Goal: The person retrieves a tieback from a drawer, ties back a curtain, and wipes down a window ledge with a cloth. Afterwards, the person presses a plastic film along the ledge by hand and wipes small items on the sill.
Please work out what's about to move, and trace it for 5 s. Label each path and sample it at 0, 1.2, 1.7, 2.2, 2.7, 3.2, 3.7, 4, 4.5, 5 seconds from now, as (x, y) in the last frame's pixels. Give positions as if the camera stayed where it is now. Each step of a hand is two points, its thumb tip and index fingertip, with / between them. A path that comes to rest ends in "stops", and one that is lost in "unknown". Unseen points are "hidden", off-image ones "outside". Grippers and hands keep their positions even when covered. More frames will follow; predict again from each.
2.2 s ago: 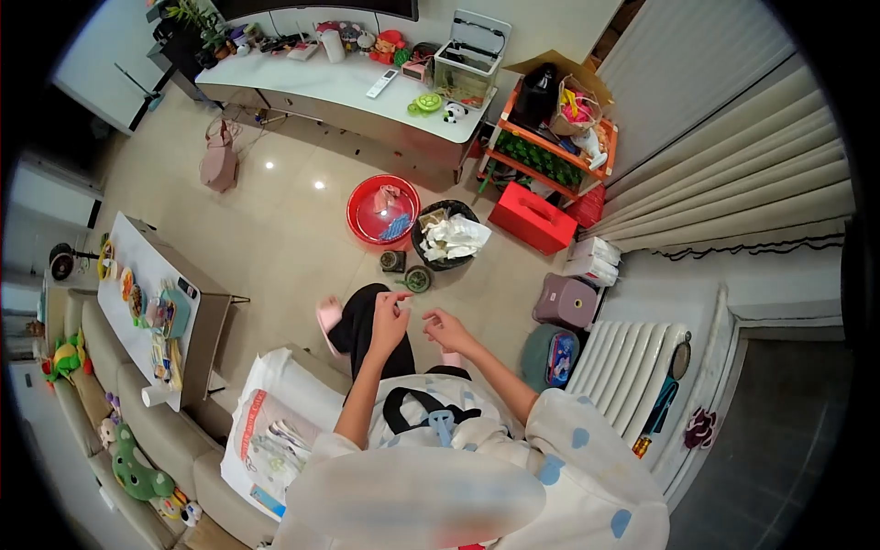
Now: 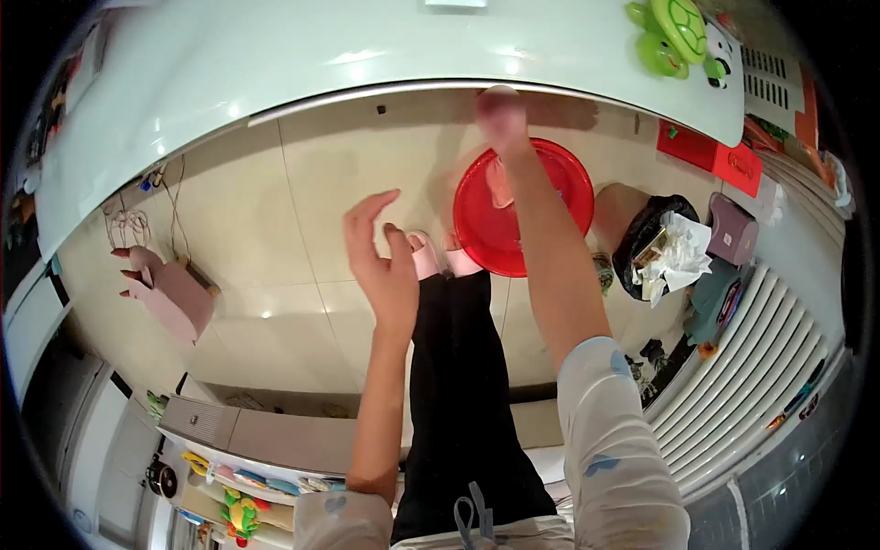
wide drawer with grey front: (461, 85) (516, 208) stops
white EMS envelope: hidden (589, 137) (569, 138) (552, 159) (580, 131) (590, 139) (578, 133) stops
clear bubble wrap: hidden (529, 178) (413, 155) (432, 147) (443, 133) (458, 115) (487, 168) stops
cream rope curtain tieback: hidden hidden hidden hidden (596, 183) (670, 219) (666, 293) (660, 283) (688, 309) (663, 284)
black strap: hidden hidden hidden hidden hidden hidden (610, 259) (610, 248) (596, 241) (604, 245)
left hand: (388, 231)/(394, 198) (480, 91)/(489, 105) (388, 110)/(405, 122) (461, 209)/(471, 177) (464, 130)/(446, 127) (481, 142)/(471, 138) (472, 218)/(494, 186) (524, 259)/(559, 215) (580, 261)/(599, 227) (572, 221)/(570, 206)
right hand: (498, 98)/(496, 85) (636, 213)/(579, 202) (649, 173)/(638, 140) (520, 188)/(532, 158) (603, 197)/(610, 186) (708, 262)/(694, 251) (713, 332)/(703, 324) (706, 323)/(698, 317) (740, 344)/(735, 334) (711, 326)/(699, 318)

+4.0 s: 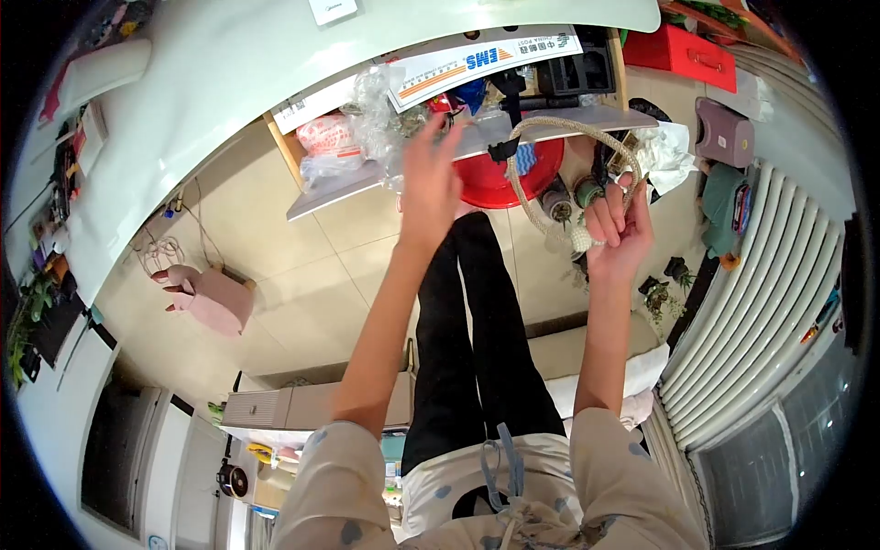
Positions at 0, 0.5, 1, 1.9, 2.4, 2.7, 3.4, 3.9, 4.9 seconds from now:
wide drawer with grey front: (467, 139) (467, 139) (467, 139) (467, 139) (471, 137) (461, 125) (433, 49) (468, 45) (468, 45)
cream rope curtain tieback: (577, 158) (605, 172) (590, 162) (514, 193) (464, 201) (452, 180) (431, 114) (482, 232) (600, 464)
black strap: (506, 137) (512, 139) (525, 142) (465, 112) (465, 112) (465, 112) hidden hidden hidden
left hand: (452, 171)/(461, 126) (509, 162)/(514, 128) (489, 130)/(484, 119) (396, 154)/(399, 123) (415, 176)/(419, 141) (358, 167)/(371, 161) (421, 204)/(432, 191) (451, 272)/(461, 248) (607, 486)/(605, 473)
right hand: (649, 190)/(630, 182) (690, 202)/(671, 187) (664, 196)/(645, 189) (506, 154)/(517, 153) (489, 151)/(484, 161) (490, 137)/(478, 145) (446, 70)/(467, 42) (539, 221)/(534, 191) (603, 445)/(603, 446)

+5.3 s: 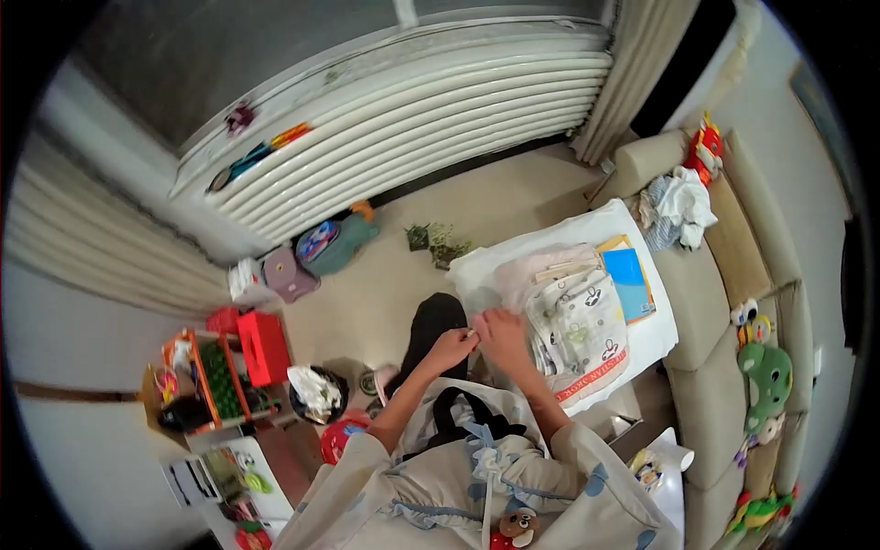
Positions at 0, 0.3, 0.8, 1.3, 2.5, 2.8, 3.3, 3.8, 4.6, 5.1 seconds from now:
cream rope curtain tieback: (472, 335) (489, 266) (441, 170) (485, 120) (645, 26) (636, 21) (640, 17) (632, 27) (678, 45) (671, 38)
cream curtain with black trim: (633, 69) (633, 69) (633, 69) (633, 69) (633, 69) (656, 7) (650, 2) outside (734, 45) (706, 37)
left hand: (478, 331)/(472, 347) (489, 260)/(481, 283) (432, 136)/(427, 155) (480, 94)/(474, 99) (644, 5)/outside outside outside (626, 6)/(623, 4) (680, 19)/(676, 14) (662, 5)/(661, 4)
right hand: (484, 320)/(493, 309) (494, 242)/(490, 265) (472, 177)/(464, 186) (548, 111)/(542, 113) (677, 17)/(683, 20) outside (666, 2)/(673, 3) outside (687, 40)/(692, 44) (684, 32)/(691, 34)

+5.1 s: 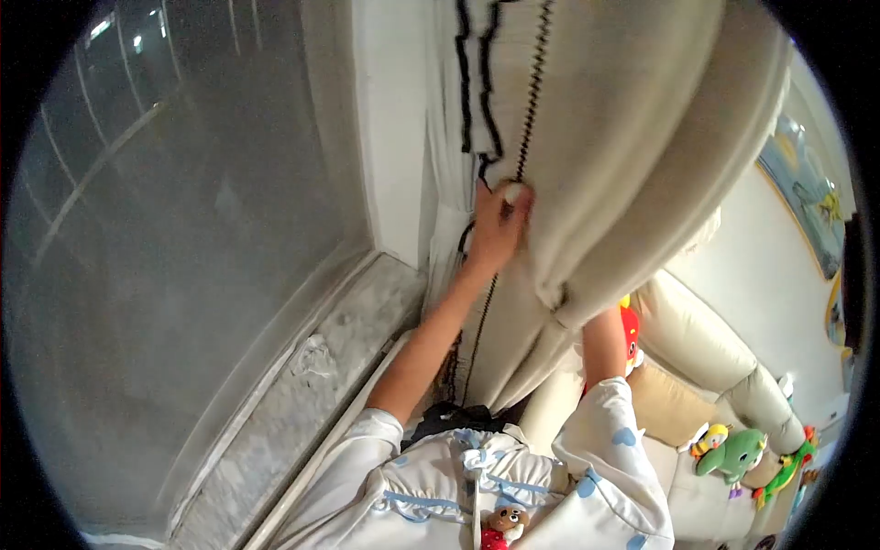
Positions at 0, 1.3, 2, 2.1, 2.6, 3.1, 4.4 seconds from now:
cream rope curtain tieback: (561, 316) (497, 326) (496, 330) (498, 329) (492, 327) (496, 329) (496, 289)
cream curtain with black trim: (619, 179) (538, 192) (530, 200) (535, 203) (524, 196) (540, 191) (529, 202)
left hand: (528, 199)/(521, 189) (484, 189)/(481, 186) (467, 211)/(463, 207) (468, 212)/(464, 207) (471, 215)/(466, 207) (475, 228)/(468, 208) (481, 289)/(453, 257)

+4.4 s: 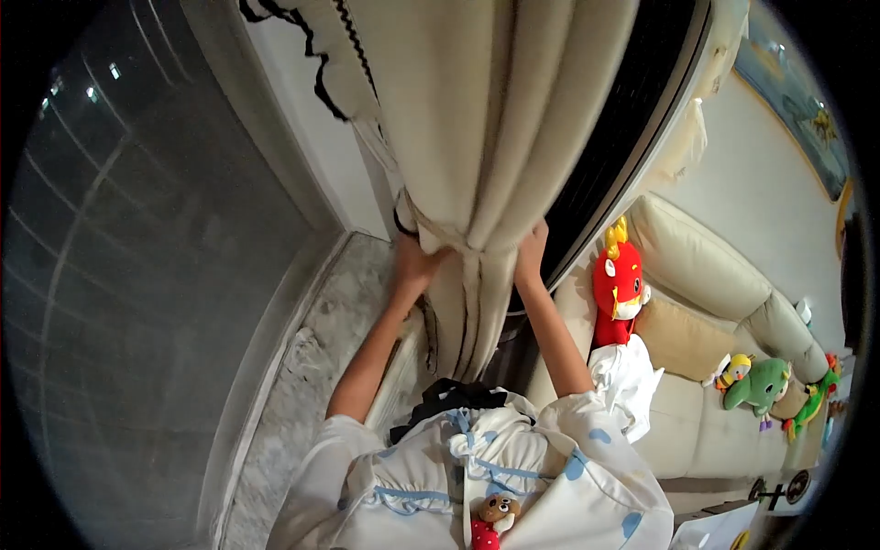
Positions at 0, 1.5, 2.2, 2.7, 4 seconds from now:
cream rope curtain tieback: (467, 247) (437, 202) (451, 224) (450, 254) (432, 264)
cream curtain with black trim: (474, 151) (436, 135) (444, 169) (446, 184) (446, 184)
left hand: (451, 250)/(418, 223) (428, 206)/(380, 178) (420, 242)/(397, 219) (419, 266)/(408, 255) (316, 440)/(318, 437)

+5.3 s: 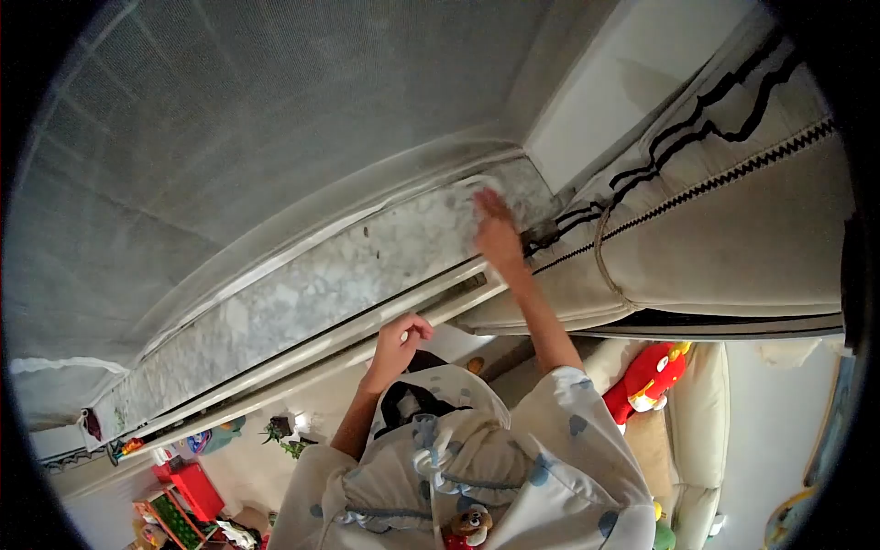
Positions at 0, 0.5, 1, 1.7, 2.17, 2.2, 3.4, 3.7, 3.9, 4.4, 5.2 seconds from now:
small white cloth: (481, 195) (521, 172) (399, 215) (249, 305) (291, 288) (291, 288) (291, 288) (299, 272) (402, 230) (253, 303) (277, 287)
left hand: (414, 331)/(426, 330) (399, 338)/(412, 334) (361, 348)/(371, 343) (267, 372)/(270, 362) (263, 305)/(258, 277) (263, 304)/(258, 277) (293, 292)/(286, 262) (289, 312)/(288, 289) (291, 325)/(294, 308) (284, 336)/(288, 321) (284, 347)/(289, 336)
right hand: (479, 226)/(472, 198) (516, 181)/(526, 163) (414, 240)/(411, 208) (294, 293)/(279, 273) (316, 274)/(306, 249) (316, 273)/(306, 249) (353, 246)/(354, 222) (342, 285)/(334, 260) (419, 242)/(422, 218) (300, 319)/(289, 294) (325, 307)/(309, 279)

